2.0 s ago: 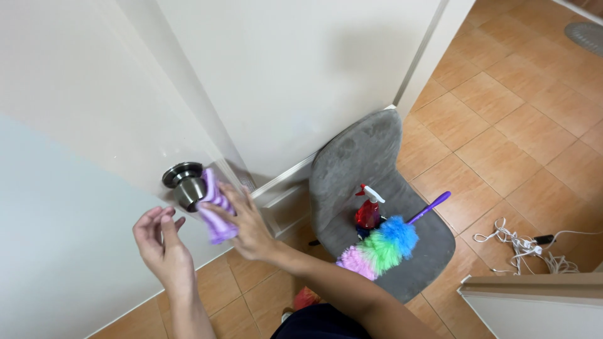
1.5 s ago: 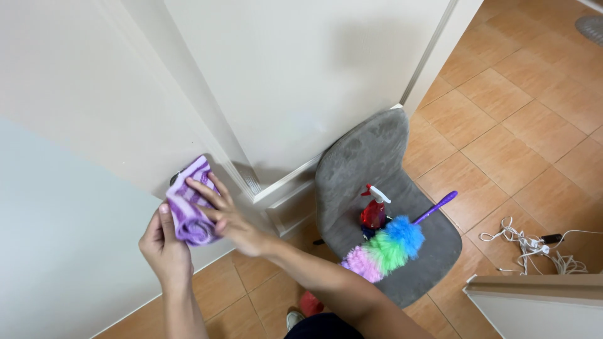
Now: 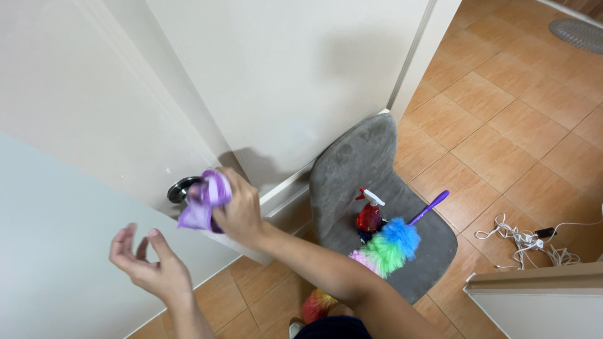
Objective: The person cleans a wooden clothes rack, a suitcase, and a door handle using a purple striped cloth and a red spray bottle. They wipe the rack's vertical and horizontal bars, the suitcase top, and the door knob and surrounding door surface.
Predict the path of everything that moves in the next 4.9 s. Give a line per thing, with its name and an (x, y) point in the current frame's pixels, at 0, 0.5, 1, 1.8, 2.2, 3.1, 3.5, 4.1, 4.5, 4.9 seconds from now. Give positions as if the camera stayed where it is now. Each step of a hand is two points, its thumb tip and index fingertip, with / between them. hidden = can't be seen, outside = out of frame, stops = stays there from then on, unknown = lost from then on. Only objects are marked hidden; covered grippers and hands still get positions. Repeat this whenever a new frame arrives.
purple striped cloth: (205, 201) (207, 211) (229, 222) (221, 213) (215, 201) (202, 219) (220, 218) (202, 208) (192, 215) (209, 224)
left hand: (154, 229)/(125, 228) (165, 208)/(147, 199) (171, 209)/(152, 201) (168, 209)/(151, 201) (166, 209)/(152, 201) (169, 211)/(151, 199) (166, 205)/(148, 198) (164, 210)/(155, 199) (170, 214)/(152, 199) (176, 208)/(160, 198)
right hand: (191, 195)/(195, 180) (186, 242)/(188, 224) (250, 180)/(226, 201) (203, 202)/(215, 200) (182, 223)/(189, 217) (189, 226)/(196, 202) (225, 215)/(221, 209) (193, 218)/(185, 210) (185, 218)/(186, 203) (223, 200)/(206, 203)

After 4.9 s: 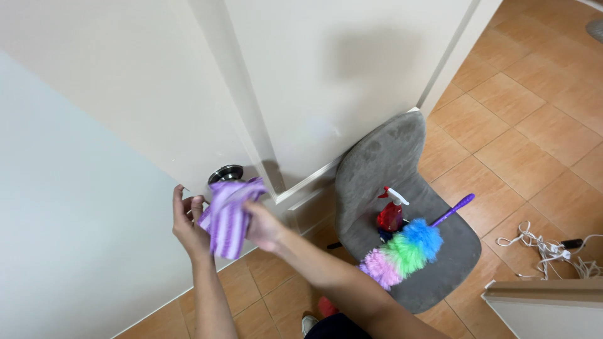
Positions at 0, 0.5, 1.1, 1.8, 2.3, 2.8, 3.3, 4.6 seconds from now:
purple striped cloth: (229, 215) (242, 203) (276, 208) (357, 238) (352, 223) (337, 266) (321, 231) (344, 195)
red spray bottle: (390, 212) (390, 212) (390, 212) (390, 212) (382, 215) (378, 219) (373, 202) (431, 273)
left hand: (198, 198)/(183, 187) (197, 196)/(181, 186) (195, 202)/(175, 194) (356, 233)/(349, 225) (351, 213)/(346, 209) (326, 244)/(328, 247) (320, 228)/(325, 235) (337, 204)/(343, 206)
right hand: (243, 192)/(226, 194) (236, 170)/(225, 185) (279, 187)/(271, 194) (353, 228)/(350, 220) (382, 220)/(395, 204) (378, 219)/(381, 213) (382, 202)/(385, 192) (419, 264)/(407, 234)

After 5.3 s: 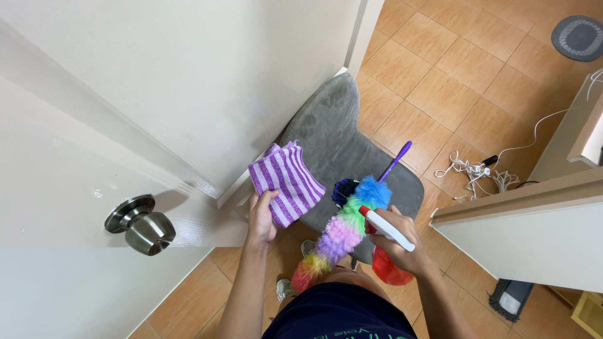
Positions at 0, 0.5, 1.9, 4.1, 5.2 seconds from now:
purple striped cloth: (286, 183) (279, 180) (270, 215) hidden (219, 100)
red spray bottle: (389, 250) (395, 253) (333, 195) hidden (338, 190)
left hand: (274, 192)/(278, 181) (269, 189)/(270, 177) (263, 215)/(266, 208) (179, 212)/(149, 202) (179, 207)/(154, 201)
right hand: (372, 240)/(370, 230) (376, 241)/(372, 230) (333, 189)/(331, 186) unknown

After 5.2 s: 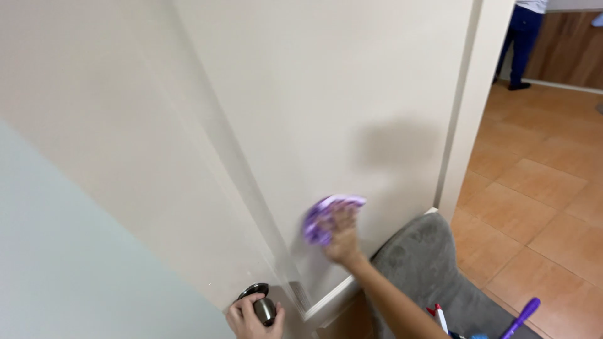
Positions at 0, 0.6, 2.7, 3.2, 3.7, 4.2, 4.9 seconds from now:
purple striped cloth: (328, 217) (295, 232) (461, 86) (451, 132) (460, 86) (345, 254) (283, 331)
left hand: (277, 310)/(260, 299) (290, 292)/(264, 278) unknown
right hand: (317, 230)/(323, 210) (281, 255)/(281, 236) (438, 98)/(465, 83) (433, 142)/(453, 124) (437, 102)/(469, 87) (334, 278)/(329, 259) outside

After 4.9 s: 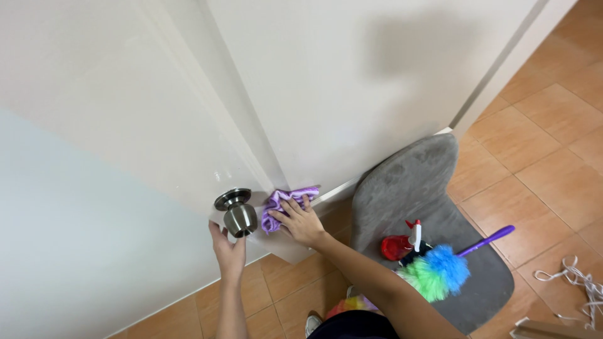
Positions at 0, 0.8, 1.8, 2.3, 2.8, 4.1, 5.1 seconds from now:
purple striped cloth: (285, 204) (260, 223) (393, 155) (363, 176) (403, 59) (579, 13) (365, 195)
left hand: (243, 227)/(213, 213) (239, 218)/(220, 204) (235, 219)/(219, 211) (234, 224)/(218, 213) (269, 214)/(234, 219) (342, 176)/(332, 162) (342, 189)/(331, 170)
right hand: (278, 226)/(269, 208) (262, 242)/(239, 236) (381, 153)/(396, 152) (355, 171)/(359, 168) (368, 91)/(394, 51) (566, 13)/(594, 5) (386, 191)/(388, 178)

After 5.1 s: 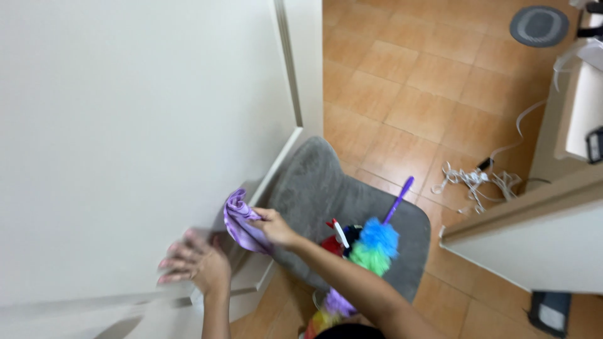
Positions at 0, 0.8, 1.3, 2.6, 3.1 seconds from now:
purple striped cloth: (245, 223) (355, 254) (364, 262) (376, 242) (349, 228)
left hand: (217, 237)/(186, 235) (281, 253)/(264, 250) (282, 251)/(267, 248) (334, 302)/(328, 292) (323, 303)/(318, 294)
right hand: (252, 215)/(247, 202) (406, 248)/(369, 242) (378, 260)/(373, 252) (395, 258)/(390, 243) (345, 298)/(344, 271)

